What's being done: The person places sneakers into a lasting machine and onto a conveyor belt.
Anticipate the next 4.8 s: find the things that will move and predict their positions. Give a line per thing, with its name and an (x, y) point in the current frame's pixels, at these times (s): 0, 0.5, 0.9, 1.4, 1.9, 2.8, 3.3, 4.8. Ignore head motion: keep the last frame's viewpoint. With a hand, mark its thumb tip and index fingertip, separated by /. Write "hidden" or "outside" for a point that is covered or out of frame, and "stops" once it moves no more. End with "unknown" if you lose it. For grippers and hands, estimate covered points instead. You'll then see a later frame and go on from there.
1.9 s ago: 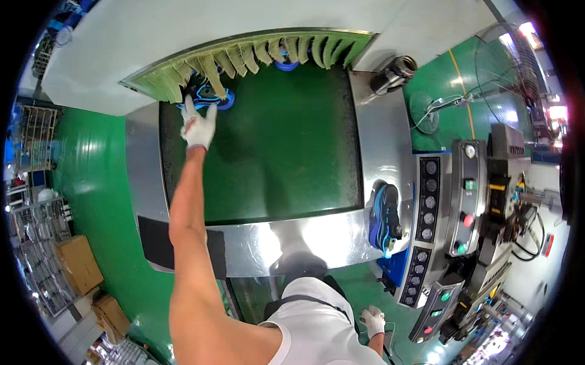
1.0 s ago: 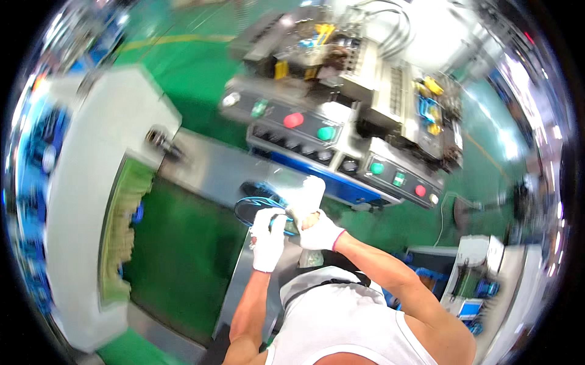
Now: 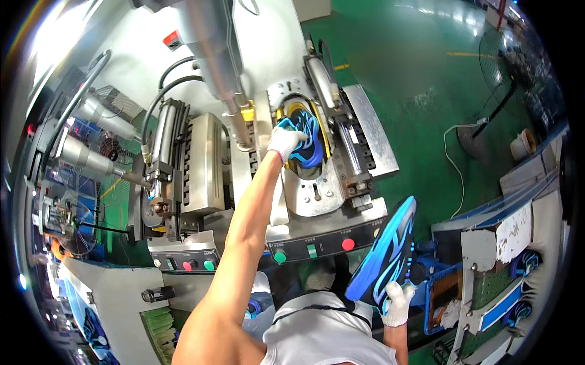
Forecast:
black and blue sneaker: (386, 255) (311, 131) (319, 124) (286, 143) stops
black and blue sneaker: (304, 137) (253, 281) (238, 330) (237, 312) stops
black and blue sneaker: (176, 334) (176, 334) (176, 334) (176, 334) (175, 329) (214, 329) (220, 267) (163, 231)
black and blue sneaker: (152, 193) (152, 193) (152, 193) (152, 193) (152, 193) (152, 193) (152, 193) (149, 237)
left hand: (305, 136)/(300, 133) (251, 312)/(236, 288) (247, 333)/(247, 339) (250, 317)/(250, 315) (170, 322)/(166, 325) (216, 340)/(204, 330) (200, 288)/(186, 278) (158, 249)/(142, 241)
right hand: (388, 286)/(396, 273) (310, 131)/(319, 124) (312, 126)/(321, 124) (306, 236)/(289, 216) (344, 303)/(351, 274) (235, 327)/(237, 325) (257, 260)/(241, 242) (204, 227)/(202, 217)

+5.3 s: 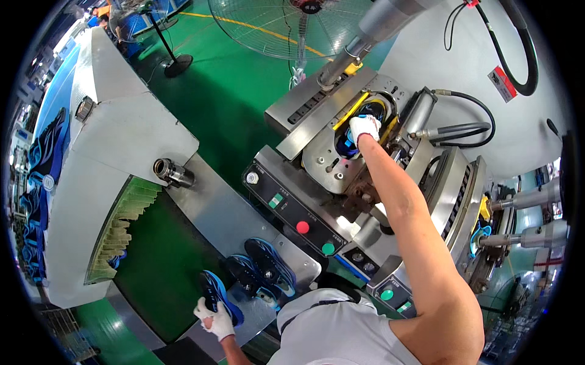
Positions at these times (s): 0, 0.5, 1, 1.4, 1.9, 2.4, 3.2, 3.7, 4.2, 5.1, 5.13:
black and blue sneaker: (251, 278) (251, 278) (251, 278) (237, 290) outside outside hidden hidden hidden hidden hidden
black and blue sneaker: (362, 128) (300, 193) stops
black and blue sneaker: (219, 297) (229, 289) (221, 294) (201, 298) (323, 364) outside hidden hidden hidden hidden hidden
black and blue sneaker: (117, 260) (117, 260) (117, 260) (117, 260) (117, 260) (117, 260) (117, 260) (110, 257) (127, 282) (370, 357) (373, 357)
left hand: (220, 307)/(201, 300) (252, 302)/(230, 301) (228, 309)/(227, 307) (205, 314)/(198, 314) outside/(293, 358) outside (145, 273)/(145, 271) (110, 256)/(99, 254) (131, 282)/(128, 280) (416, 273)/(417, 244) (421, 263)/(417, 234)
right hand: (357, 128)/(357, 129) (347, 169)/(368, 143) (270, 292)/(268, 261) (240, 303)/(256, 287) outside outside (320, 334)/(329, 329) (310, 344)/(327, 345) (188, 309)/(194, 289) (354, 360)/(360, 351) (353, 361)/(356, 355)

